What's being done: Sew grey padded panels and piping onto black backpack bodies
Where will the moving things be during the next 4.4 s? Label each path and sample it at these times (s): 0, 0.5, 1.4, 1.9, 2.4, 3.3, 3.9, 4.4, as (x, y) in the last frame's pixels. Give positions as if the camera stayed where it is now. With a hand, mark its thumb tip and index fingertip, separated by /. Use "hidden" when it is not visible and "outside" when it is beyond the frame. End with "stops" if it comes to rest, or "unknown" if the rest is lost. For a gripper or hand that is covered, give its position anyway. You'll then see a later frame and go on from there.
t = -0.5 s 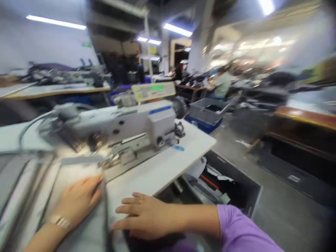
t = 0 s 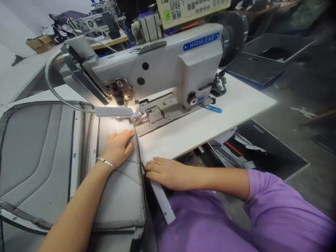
grey and black padded fabric cover: (74, 172) (81, 169) (88, 149) (78, 143) (78, 157) (88, 148) (87, 153) (88, 146)
long white plastic strip: (157, 190) (151, 199) (145, 174) (145, 170) hidden hidden hidden hidden
left hand: (132, 142)/(135, 135) (134, 143)/(135, 136) (133, 130)/(130, 136) (131, 127)/(131, 132) (132, 141)/(134, 136) (130, 129)/(128, 134) (131, 133)/(133, 130) (131, 127)/(128, 133)
right hand: (153, 178)/(150, 177) (148, 179)/(152, 182) (144, 163)/(150, 164) (143, 159)/(149, 161) (143, 172)/(149, 173) (141, 156)/(146, 159) (142, 155)/(145, 156) (148, 146)/(142, 146)

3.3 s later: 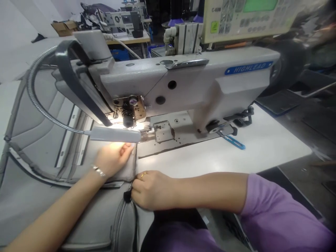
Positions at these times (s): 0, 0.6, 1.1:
grey and black padded fabric cover: (71, 172) (67, 179) (72, 166)
left hand: (130, 147)/(126, 151) (131, 154)/(134, 149) (132, 144)/(128, 149)
right hand: (137, 191)/(142, 195) (138, 187)/(141, 188) (148, 174)/(141, 171)

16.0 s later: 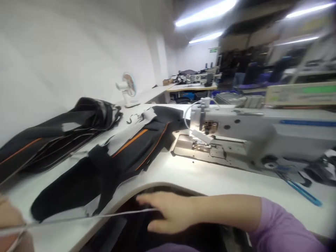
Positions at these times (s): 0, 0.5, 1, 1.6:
grey and black padded fabric cover: (113, 157) (138, 140) (128, 145) (131, 142)
long white plastic strip: (79, 218) (164, 182) (166, 177) (158, 173)
right hand: (151, 230)/(139, 204) (166, 179)/(158, 178) (169, 170)/(164, 168) (165, 160)/(163, 157)

